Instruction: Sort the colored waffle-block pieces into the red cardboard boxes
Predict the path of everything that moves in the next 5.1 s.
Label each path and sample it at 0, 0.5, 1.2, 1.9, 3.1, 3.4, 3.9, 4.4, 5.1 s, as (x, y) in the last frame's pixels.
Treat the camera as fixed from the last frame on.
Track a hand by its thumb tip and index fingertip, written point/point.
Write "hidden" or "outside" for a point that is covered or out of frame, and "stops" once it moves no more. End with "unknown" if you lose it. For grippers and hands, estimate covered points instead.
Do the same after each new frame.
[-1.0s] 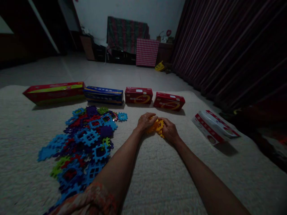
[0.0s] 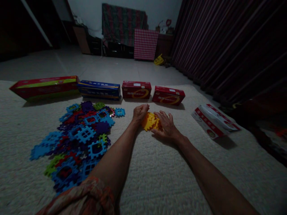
yellow waffle-block piece: (156, 122) (172, 114) (170, 115) (170, 114) hidden hidden hidden hidden hidden
yellow waffle-block piece: hidden (162, 127) (162, 127) (164, 128) (170, 115) (169, 114) (170, 114) stops
right hand: (151, 130)/(153, 114) (168, 118)/(171, 108) (173, 120)/(169, 112) (166, 126)/(165, 126) (166, 114)/(170, 110) (166, 117)/(169, 111) (167, 115)/(168, 109) (157, 120)/(155, 120) (156, 120)/(154, 122)

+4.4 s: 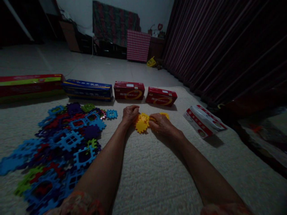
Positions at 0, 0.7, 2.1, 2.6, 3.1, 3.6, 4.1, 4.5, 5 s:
yellow waffle-block piece: hidden hidden (150, 120) (165, 113) (165, 116) (164, 115) (163, 115) (163, 115) hidden
yellow waffle-block piece: (153, 131) (153, 131) (153, 131) (153, 131) (153, 131) (153, 131) (154, 130) (165, 122) (166, 114)
right hand: (150, 122)/(148, 121) (149, 122)/(148, 123) (155, 124)/(150, 120) (168, 117)/(164, 110) (167, 120)/(162, 112) (165, 120)/(160, 109) (152, 136)/(148, 125) (164, 125)/(160, 115) (167, 117)/(166, 109)

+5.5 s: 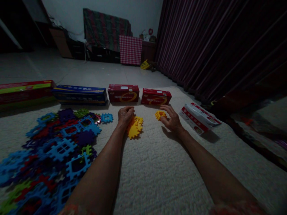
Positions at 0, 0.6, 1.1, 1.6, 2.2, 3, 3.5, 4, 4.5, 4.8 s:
solid yellow waffle-block piece: hidden hidden (135, 122) (143, 120) (152, 129) (160, 112) (156, 116) (156, 116) (156, 116) hidden
yellow waffle-block piece: hidden hidden hidden hidden (142, 121) (142, 121) (142, 121) (141, 121) (150, 114) (162, 112)
left hand: (133, 110)/(134, 108) (127, 104)/(128, 104) (123, 104)/(124, 103) (125, 104)/(126, 104) (126, 103)/(127, 104) stops
right hand: (160, 117)/(158, 110) (141, 137)/(136, 125) (138, 140)/(133, 133) (151, 118)/(147, 117) (159, 134)/(158, 130) (164, 116)/(162, 111) (155, 120)/(151, 116) (147, 127)/(142, 124) (151, 120)/(149, 117) (165, 114)/(162, 111)

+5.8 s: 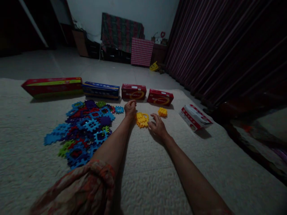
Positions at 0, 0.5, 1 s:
left hand: (134, 103)/(136, 101) (142, 116)/(144, 113) (141, 115)/(144, 114)

